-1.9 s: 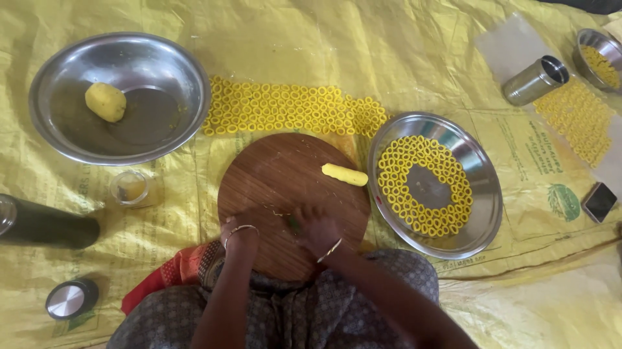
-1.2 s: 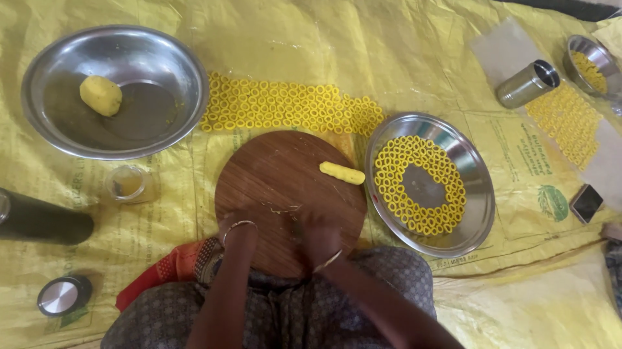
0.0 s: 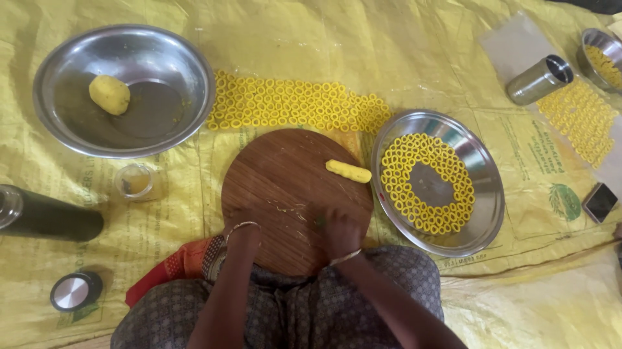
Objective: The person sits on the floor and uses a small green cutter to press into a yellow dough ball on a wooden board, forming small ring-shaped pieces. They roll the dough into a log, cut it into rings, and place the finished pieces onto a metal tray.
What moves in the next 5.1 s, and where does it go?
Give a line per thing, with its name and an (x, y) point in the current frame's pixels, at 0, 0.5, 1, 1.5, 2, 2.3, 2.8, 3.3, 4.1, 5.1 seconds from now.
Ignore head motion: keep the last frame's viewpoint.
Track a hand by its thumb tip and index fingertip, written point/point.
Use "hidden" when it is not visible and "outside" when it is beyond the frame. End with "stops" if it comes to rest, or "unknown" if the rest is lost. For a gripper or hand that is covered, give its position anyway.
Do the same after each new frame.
small green plastic lid: (320, 222) (293, 251) (301, 232) (272, 221) (305, 224) (252, 231) (176, 236) stops
yellow dough log: (348, 172) (348, 172) (348, 172) (348, 172) (348, 172) (348, 172) (348, 172) (348, 172) (338, 196) (316, 230)
left hand: (255, 237)/(250, 232) (256, 232)/(253, 233) (256, 232)/(256, 235) (254, 231)/(253, 230) (277, 237)/(274, 217) (242, 242)/(240, 222) (171, 241)/(158, 230) (245, 246)/(240, 225) (240, 244)/(231, 231) (241, 238)/(235, 227)
right hand: (319, 236)/(327, 215) (308, 245)/(309, 226) (299, 248)/(302, 231) (284, 230)/(273, 215) (303, 228)/(302, 220) (316, 195)/(310, 189) (303, 272)/(288, 259) (303, 223)/(296, 194) (324, 196)/(337, 176) (293, 265)/(301, 231)

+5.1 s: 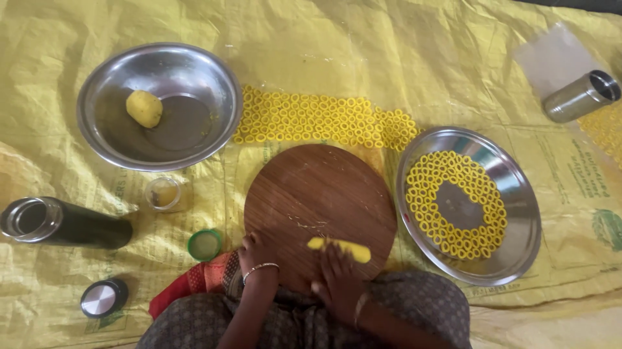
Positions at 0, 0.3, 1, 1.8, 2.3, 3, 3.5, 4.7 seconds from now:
yellow dough log: (339, 249) (339, 197) (359, 222) (368, 214) (371, 213) (368, 212) (367, 212) (357, 216)
left hand: (264, 252)/(258, 240) (264, 254)/(258, 245) (205, 254)/(188, 238) (289, 222)/(290, 198) (282, 221)/(282, 198) (317, 228)/(319, 213) (323, 231)/(329, 216) (327, 249)/(340, 229)
right hand: (314, 283)/(324, 248) (316, 168)/(329, 145) (369, 222)/(359, 203) (353, 217)/(355, 203) (353, 215)/(355, 202) (352, 214)/(356, 201) (353, 213)/(354, 201) (363, 206)/(361, 192)

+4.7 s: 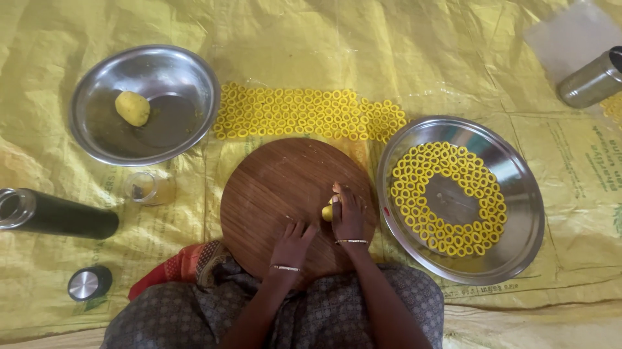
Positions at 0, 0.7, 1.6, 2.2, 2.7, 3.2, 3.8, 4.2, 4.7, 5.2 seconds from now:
small green plastic lid: hidden (268, 222) (256, 219) (258, 216) (257, 216) (256, 216) (254, 217) (250, 212) (289, 228) (326, 243)
yellow dough log: (332, 208) (342, 205) (342, 205) (337, 206) (333, 235) (299, 212) (297, 219) (304, 247) (364, 212) (357, 206)
left hand: (302, 241)/(315, 221) (271, 224)/(256, 205) (261, 221)/(247, 205) (261, 219)/(250, 204) (262, 218)/(248, 203) (260, 216)/(248, 201) (256, 216)/(240, 200) (249, 216)/(245, 196) (282, 215)/(287, 197) (324, 251)/(333, 233)
right hand: (336, 197)/(335, 184) (314, 246)/(315, 235) (307, 248)/(300, 235) (343, 203)/(345, 198) (327, 230)/(329, 216) (281, 179)/(287, 153) (279, 195)/(278, 166) (279, 264)/(272, 235) (377, 206)/(382, 190) (375, 198)/(375, 185)

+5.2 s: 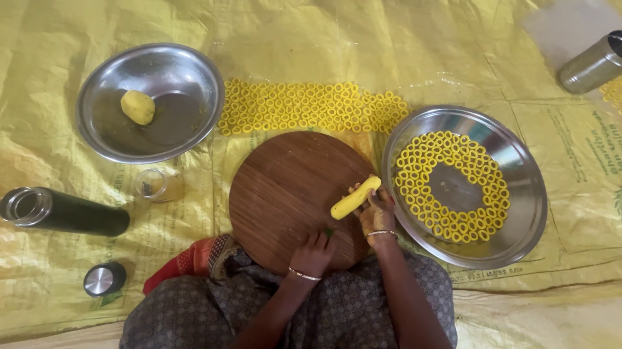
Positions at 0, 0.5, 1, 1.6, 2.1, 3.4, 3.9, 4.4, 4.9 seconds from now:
small green plastic lid: (327, 235) (298, 221) (268, 207) (283, 221) (328, 228) (255, 221) (248, 219) stops
yellow dough log: (356, 198) (357, 197) (356, 198) (353, 198) (362, 193) (322, 223) (303, 184) (313, 237) (292, 202)
left hand: (324, 243)/(333, 225) (302, 210)/(299, 200) (273, 222)/(268, 203) (279, 226)/(279, 214) (323, 234)/(327, 221) (258, 219)/(250, 209) (251, 216)/(245, 208) stops
right hand: (374, 189)/(373, 177) (374, 189)/(373, 177) (373, 188)/(372, 179) (371, 187)/(369, 177) (381, 185)/(381, 178) (329, 244)/(321, 217) (286, 152)/(295, 127) (307, 267)/(302, 238) (281, 188)/(286, 162)

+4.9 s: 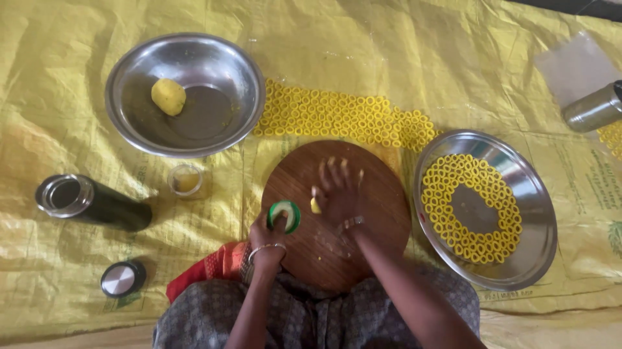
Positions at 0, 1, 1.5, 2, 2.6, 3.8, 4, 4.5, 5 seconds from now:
small green plastic lid: (284, 216) (287, 215) (268, 209) (207, 218) stops
left hand: (285, 213)/(280, 208) (290, 213)/(285, 198) (265, 208)/(261, 194) (214, 217)/(185, 207) (263, 210)/(244, 191) (319, 247)/(284, 205) (318, 250)/(284, 210) (325, 251)/(291, 240) (321, 252)/(290, 213)
right hand: (315, 189)/(322, 164) (317, 194)/(319, 191) (323, 238)/(320, 230) (319, 259)/(314, 248) (319, 214)/(334, 187) (372, 207)/(363, 207) (387, 199)/(367, 205) (375, 201)/(378, 200) (380, 197)/(381, 206)

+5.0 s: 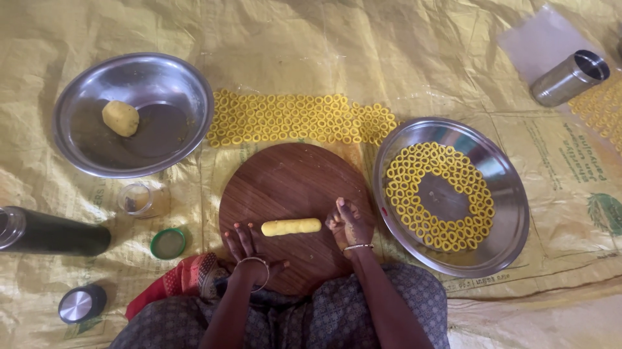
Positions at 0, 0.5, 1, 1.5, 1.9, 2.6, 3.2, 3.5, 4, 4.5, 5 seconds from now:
small green plastic lid: (169, 243) (169, 243) (169, 243) (169, 243) (169, 243) (169, 243) (168, 238) (187, 224) (306, 178) (316, 185) (314, 191)
yellow dough log: (291, 227) (291, 227) (284, 188) (283, 226) (293, 218) stops
left hand: (289, 266)/(256, 229) (288, 267)/(255, 229) (289, 264)/(257, 226) (288, 261)/(254, 224) (286, 264)/(266, 262) (258, 231)/(253, 225) (188, 246)/(162, 222) (207, 235)/(179, 214) (299, 186)/(299, 165) (309, 190)/(308, 172) (312, 195)/(310, 184)
right hand: (340, 204)/(342, 214) (292, 239)/(290, 223) (273, 174)/(281, 150) (312, 221)/(307, 218) (344, 189)/(316, 180) (351, 184)/(324, 172) (371, 181)/(328, 166) (371, 180)/(329, 164) (366, 182)/(315, 175) (357, 183)/(309, 182) (348, 185)/(305, 187)

